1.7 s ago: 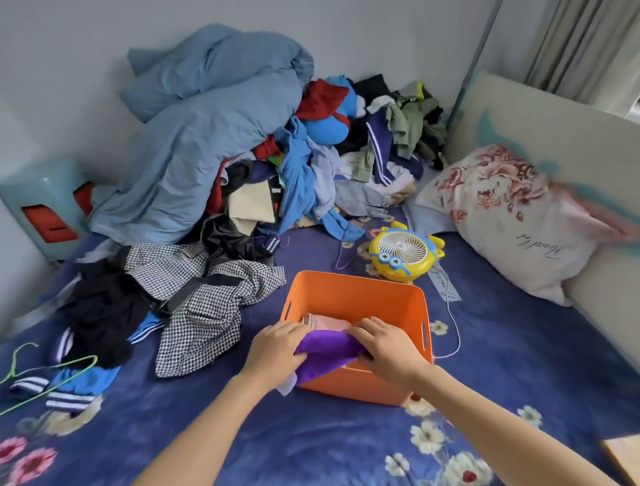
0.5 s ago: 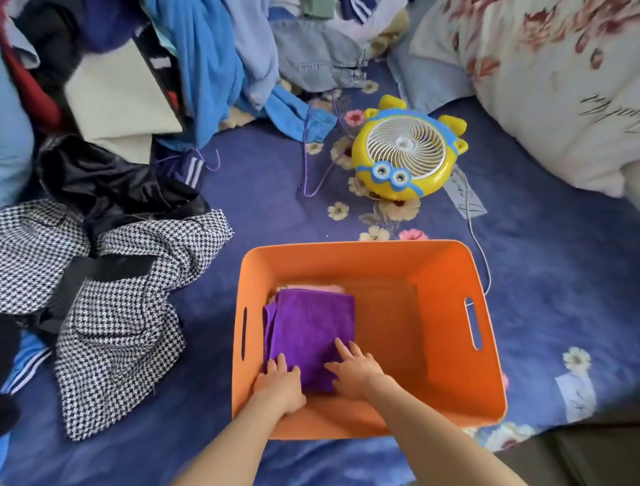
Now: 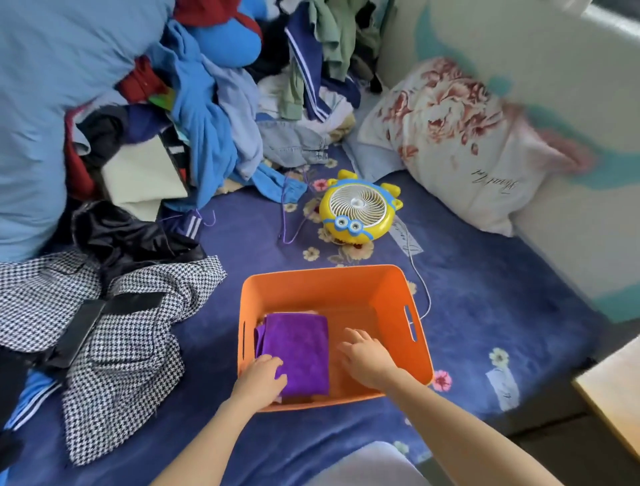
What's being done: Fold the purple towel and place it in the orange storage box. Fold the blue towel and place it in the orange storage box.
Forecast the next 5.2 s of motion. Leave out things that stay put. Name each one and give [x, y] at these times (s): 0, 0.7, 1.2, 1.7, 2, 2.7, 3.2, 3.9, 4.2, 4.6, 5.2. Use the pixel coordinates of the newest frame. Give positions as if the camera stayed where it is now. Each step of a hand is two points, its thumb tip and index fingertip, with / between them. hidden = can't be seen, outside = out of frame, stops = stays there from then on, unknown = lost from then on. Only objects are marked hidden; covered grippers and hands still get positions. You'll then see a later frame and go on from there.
left hand: [285, 370]/[282, 357] [441, 379]/[441, 362] outside unknown
right hand: [343, 350]/[338, 343] outside outside unknown

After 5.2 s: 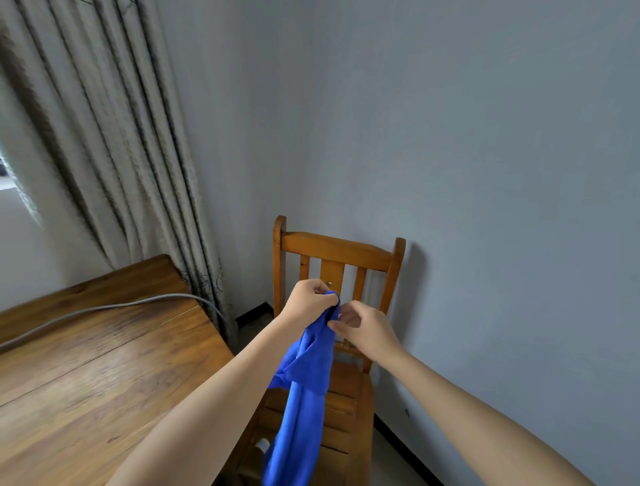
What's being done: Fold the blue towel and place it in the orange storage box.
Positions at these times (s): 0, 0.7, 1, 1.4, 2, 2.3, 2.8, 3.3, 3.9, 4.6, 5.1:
blue towel: [305, 381] [311, 385] [319, 367] [345, 320] [310, 369] [303, 421] [316, 439] [325, 433] [319, 460] [337, 447] [320, 295]
left hand: [333, 293]/[332, 299] [330, 294]/[330, 298] [323, 300]/[322, 299] [303, 355]/[302, 348] [305, 401]/[305, 408] [335, 415]/[335, 418] [312, 444]/[311, 435] [341, 473]/[335, 465] outside [260, 477]/[268, 468] [243, 242]/[251, 247]
right hand: [328, 317]/[334, 310] [312, 328]/[330, 341] [359, 305]/[356, 310] [373, 224]/[363, 226] [363, 317]/[357, 308] [367, 450]/[355, 446] [341, 458]/[336, 456] [352, 439]/[343, 438] outside [413, 404]/[413, 397] [418, 221]/[426, 218]

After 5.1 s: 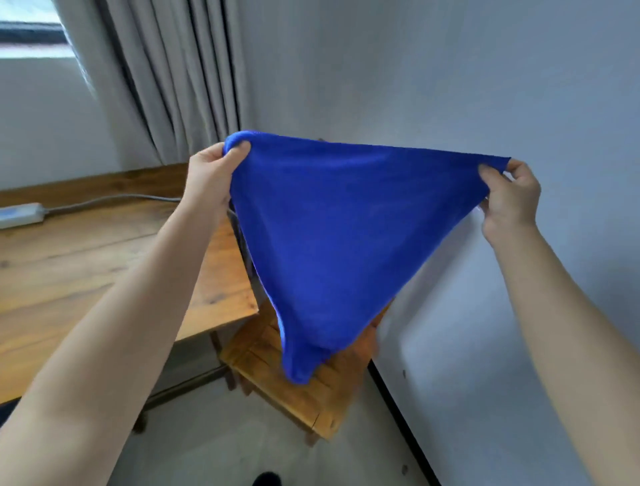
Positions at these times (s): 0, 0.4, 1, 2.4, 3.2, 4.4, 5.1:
blue towel: [335, 230] [351, 174] [337, 337] [311, 363] [308, 371] [323, 366] [316, 375]
left hand: [250, 143]/[257, 151] [260, 39]/[266, 40] [230, 323]/[238, 321] [252, 325]/[244, 331] [260, 340]/[260, 344] [261, 349]/[267, 338] [256, 360]/[262, 350]
right hand: [478, 168]/[490, 164] [516, 79]/[529, 74] [435, 327]/[430, 326] [360, 346]/[361, 348] [343, 351]/[343, 355] [376, 352]/[377, 345] [358, 350]/[356, 351]

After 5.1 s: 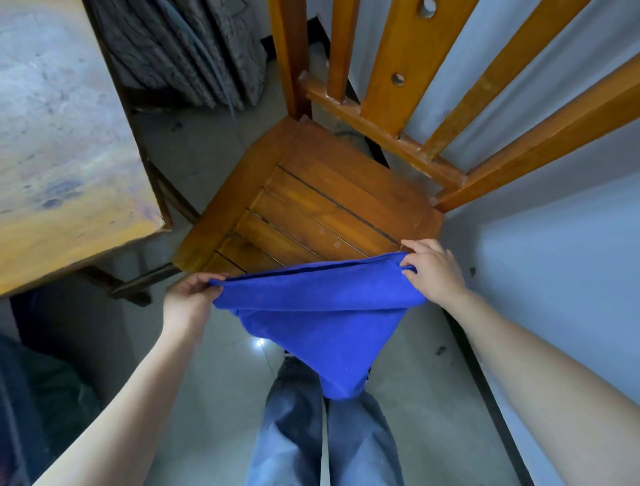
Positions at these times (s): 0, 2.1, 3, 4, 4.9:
blue towel: [325, 311] [351, 339] [328, 283] [334, 287] [349, 287]
left hand: [220, 289]/[224, 279] [95, 293]/[76, 276] [210, 347]/[224, 337] [266, 329]/[254, 317] [288, 346]/[280, 316]
right hand: [405, 264]/[399, 262] [532, 175]/[542, 182] [457, 298]/[453, 291] [408, 304]/[409, 291] [431, 289]/[436, 286]

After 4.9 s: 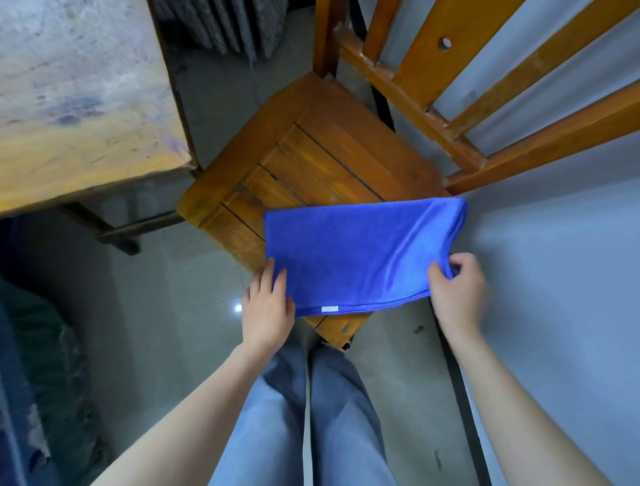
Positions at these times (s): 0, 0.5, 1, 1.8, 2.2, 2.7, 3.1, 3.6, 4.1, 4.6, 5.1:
blue towel: [355, 256] [311, 249] [306, 253] [307, 248] [316, 270] [333, 323] [452, 178] hidden hidden hidden hidden
left hand: [286, 305]/[282, 276] [253, 244]/[276, 251] [272, 302]/[267, 256] [290, 328]/[297, 274] [281, 327]/[298, 298] [294, 351]/[317, 328] [330, 290]/[378, 208] unknown
right hand: [435, 266]/[440, 264] [279, 278]/[285, 276] [314, 333]/[312, 304] [342, 304]/[331, 284] [343, 323]/[328, 308] [376, 347]/[355, 341] [578, 247]/[527, 223] unknown

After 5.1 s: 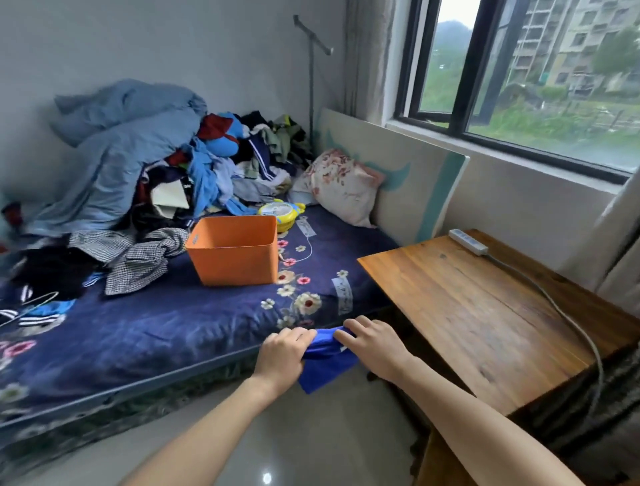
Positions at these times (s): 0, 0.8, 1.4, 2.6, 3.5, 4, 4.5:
blue towel: [324, 356] [159, 332] [185, 264] [220, 219] [222, 243] [222, 252] [221, 246]
left hand: [297, 353]/[312, 346] [125, 352]/[143, 318] [158, 284]/[175, 259] [206, 208]/[220, 204] [207, 253]/[218, 249] [213, 261]/[212, 264] [193, 238]/[194, 243]
right hand: [354, 349]/[341, 333] [201, 310]/[173, 298] [207, 247]/[195, 243] [238, 211]/[232, 210] [231, 258]/[230, 251] [231, 257]/[228, 258] [237, 232]/[236, 234]

